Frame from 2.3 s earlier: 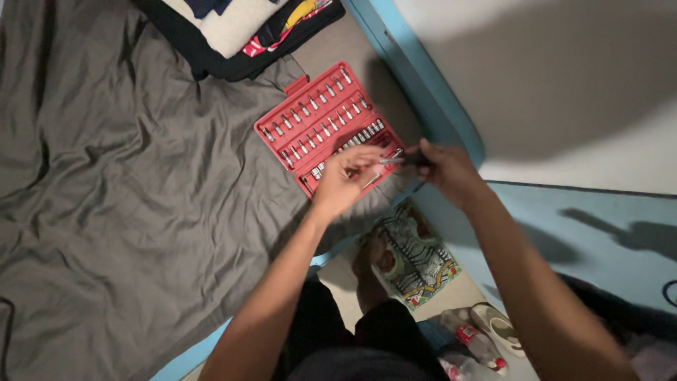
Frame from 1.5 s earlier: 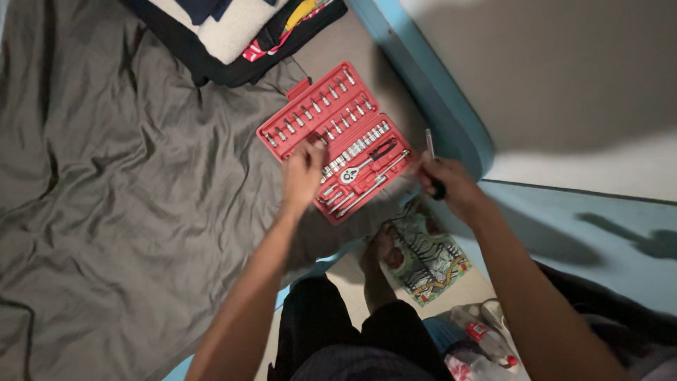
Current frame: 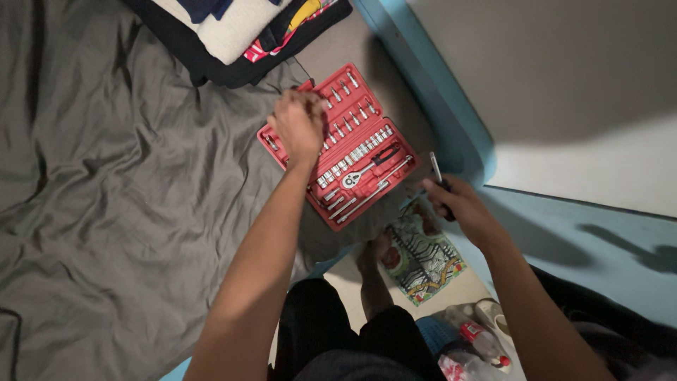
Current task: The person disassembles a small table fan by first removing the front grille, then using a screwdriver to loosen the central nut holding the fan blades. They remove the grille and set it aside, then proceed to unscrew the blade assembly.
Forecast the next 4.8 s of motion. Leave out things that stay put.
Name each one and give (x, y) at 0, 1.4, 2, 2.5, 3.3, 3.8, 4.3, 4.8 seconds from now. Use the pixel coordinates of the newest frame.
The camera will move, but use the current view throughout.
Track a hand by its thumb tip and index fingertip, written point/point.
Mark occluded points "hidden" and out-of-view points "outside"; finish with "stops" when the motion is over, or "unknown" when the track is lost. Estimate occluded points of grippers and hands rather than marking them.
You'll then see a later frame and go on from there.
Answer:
black-handled screwdriver: (441, 186) (514, 169) outside (670, 128) (574, 171) (588, 265) (590, 280) (627, 295)
red socket set case: (341, 148) (341, 148) (341, 148) (341, 148) (341, 148) (337, 148) (370, 165) (368, 177)
small metal screwdriver bit: hidden (457, 72) outside outside (559, 76) (577, 214) (582, 236) (626, 241)
left hand: (320, 101)/(314, 100) (444, 77)/(448, 72) outside outside (514, 103)/(528, 115) (293, 112)/(275, 91) (348, 126)/(337, 117) (380, 210)/(395, 185)
right hand: (426, 181)/(424, 192) (518, 181)/(509, 151) (647, 186)/outside outside/(645, 124) (604, 170)/(558, 169) (598, 281)/(562, 265) (600, 301)/(569, 279) (643, 310)/(597, 289)

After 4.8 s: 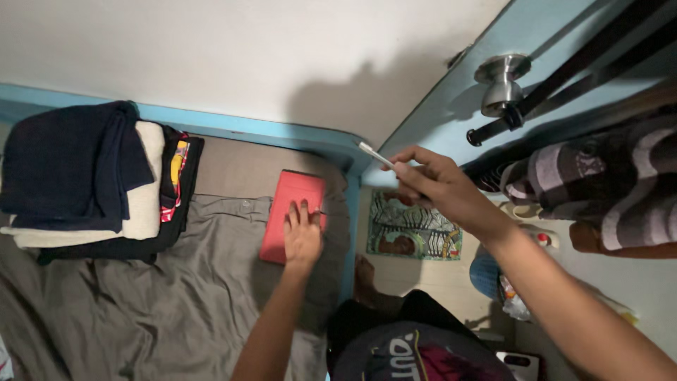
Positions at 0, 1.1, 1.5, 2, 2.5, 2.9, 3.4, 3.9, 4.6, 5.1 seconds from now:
black-handled screwdriver: (391, 166) outside outside outside outside outside outside outside outside outside
red socket set case: (293, 216) outside hidden hidden hidden hidden hidden hidden hidden hidden
small metal screwdriver bit: (364, 147) outside outside outside outside outside outside outside outside outside
left hand: (323, 227)/(315, 204) outside outside outside outside outside outside outside outside outside
right hand: (397, 167)/(385, 174) outside outside outside outside outside outside outside outside outside

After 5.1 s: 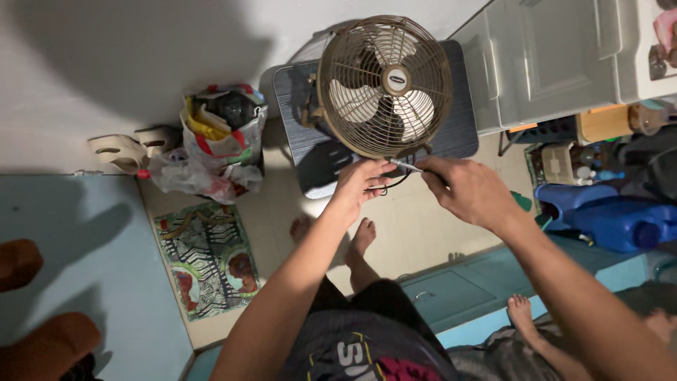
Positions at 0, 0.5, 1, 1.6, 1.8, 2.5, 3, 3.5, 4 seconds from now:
black-handled screwdriver: (420, 170) (411, 157) (414, 156) (410, 157) (408, 155) (406, 164) (398, 168) (408, 167) (397, 164)
left hand: (376, 163)/(387, 163) (371, 163)/(384, 163) (374, 172)/(388, 163) (374, 169)/(388, 162) (374, 168)/(388, 162) (393, 159)/(398, 157) (391, 158)/(394, 153) (391, 157)/(392, 153) (383, 155)/(390, 156)
right hand: (424, 177)/(421, 165) (435, 165)/(421, 160) (433, 161)/(414, 158) (425, 168)/(414, 156) (437, 174)/(403, 154) (413, 174)/(423, 183) (414, 174)/(418, 168) (397, 164)/(399, 178) (415, 174)/(422, 168)

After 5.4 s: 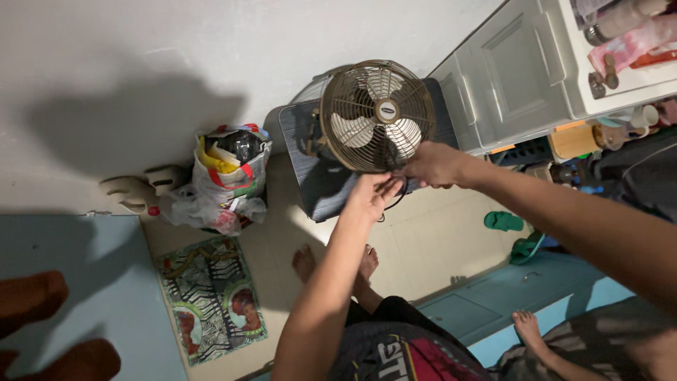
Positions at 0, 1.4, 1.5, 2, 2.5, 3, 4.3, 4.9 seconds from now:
right hand: (399, 173)/(412, 185) (412, 181)/(400, 170) (417, 181)/(405, 169) (413, 183)/(394, 172) (407, 176)/(423, 173) (415, 189)/(378, 175) (409, 177)/(402, 174) (391, 184)/(405, 136)

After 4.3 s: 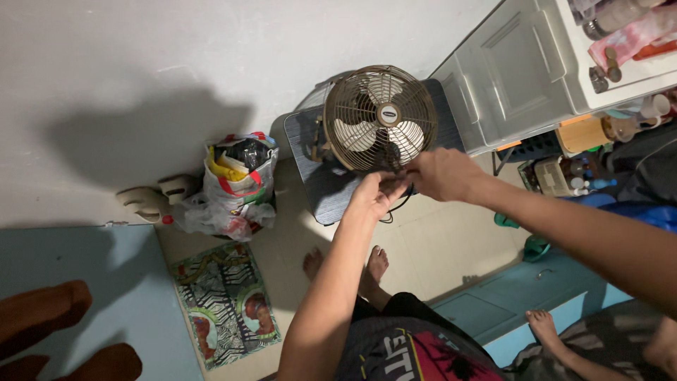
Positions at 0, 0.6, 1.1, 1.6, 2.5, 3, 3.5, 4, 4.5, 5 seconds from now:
black-handled screwdriver: (408, 175) (402, 182) (411, 169) (406, 180) (438, 151) (456, 144) (459, 143) (559, 103) outside outside
small metal screwdriver bit: hidden hidden hidden hidden (414, 156) (428, 147) (430, 146) (499, 100) (649, 49) outside
left hand: (389, 176)/(395, 173) (391, 175)/(394, 170) (379, 180)/(389, 176) (370, 179)/(371, 177) (371, 175)/(372, 178) (391, 181)/(386, 179) (396, 180)/(389, 179) (490, 113)/(485, 110) (664, 46)/(664, 39) (628, 46)/(625, 42)
right hand: (413, 177)/(406, 174) (395, 184)/(407, 136) (435, 186)/(414, 167) (425, 192)/(406, 177) (463, 164)/(439, 152) (488, 155)/(453, 142) (489, 150)/(461, 141) (563, 117)/(560, 95) outside outside

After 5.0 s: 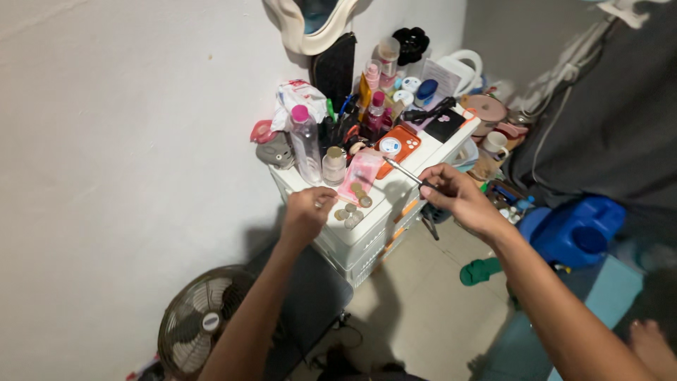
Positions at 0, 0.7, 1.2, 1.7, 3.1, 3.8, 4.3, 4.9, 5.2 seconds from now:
black-handled screwdriver: (417, 180) (386, 189) (376, 187) (368, 190) (366, 185) stops
small metal screwdriver bit: (388, 160) (360, 174) (340, 185) (337, 191) stops
small bronze table fan: (208, 323) (208, 323) (208, 323) (208, 323) (208, 323) (223, 318) (224, 329) (218, 324) (215, 327)
left hand: (336, 199)/(335, 195) (334, 196)/(333, 191) (264, 228)/(251, 226) (241, 320)/(245, 311) (170, 350)/(168, 341) (197, 349)/(179, 317) (202, 363)/(168, 335) (208, 360)/(163, 328) (209, 358)/(173, 332)
right hand: (425, 193)/(422, 182) (388, 199)/(388, 190) (381, 195)/(374, 181) (373, 196)/(368, 180) (244, 287)/(246, 268) (243, 319)/(259, 264) (245, 340)/(258, 269) (243, 343)/(255, 268) (242, 353)/(253, 278)

